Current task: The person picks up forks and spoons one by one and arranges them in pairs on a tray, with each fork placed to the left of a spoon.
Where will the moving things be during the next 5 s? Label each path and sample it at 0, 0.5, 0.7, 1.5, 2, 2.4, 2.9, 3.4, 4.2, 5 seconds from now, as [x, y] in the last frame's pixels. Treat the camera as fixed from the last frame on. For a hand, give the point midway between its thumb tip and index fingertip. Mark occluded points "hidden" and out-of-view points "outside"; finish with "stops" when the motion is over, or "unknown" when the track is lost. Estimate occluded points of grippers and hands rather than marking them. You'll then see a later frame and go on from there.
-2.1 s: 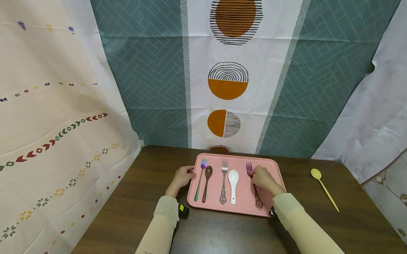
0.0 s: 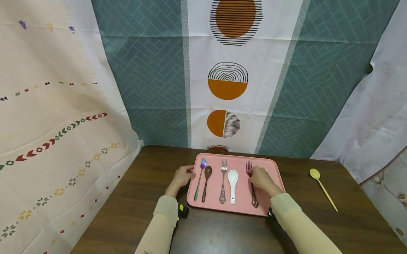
right hand: [248, 177] [250, 174] [252, 172] [264, 168] [276, 167] [288, 168] [303, 169] [313, 172] [320, 180] [320, 182]

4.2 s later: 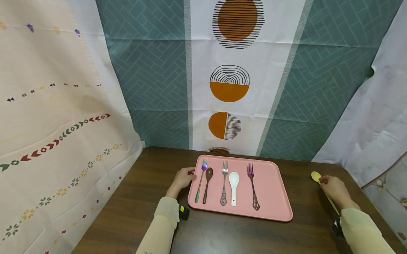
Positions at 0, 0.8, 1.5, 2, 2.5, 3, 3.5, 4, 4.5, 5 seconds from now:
long yellow spoon: [326, 193] [326, 192] [325, 192] [325, 193] [322, 192] [313, 188] [305, 183] [300, 183] [291, 182] [283, 184]

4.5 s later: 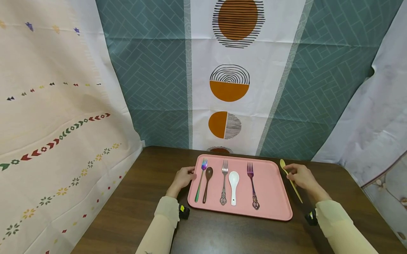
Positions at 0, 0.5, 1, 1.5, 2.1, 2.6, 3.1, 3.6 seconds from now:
long yellow spoon: [291, 181] [283, 183] [278, 185] [272, 186] [268, 188] [265, 188] stops
right hand: [285, 173] [277, 176] [271, 178] [266, 179] [261, 181] stops

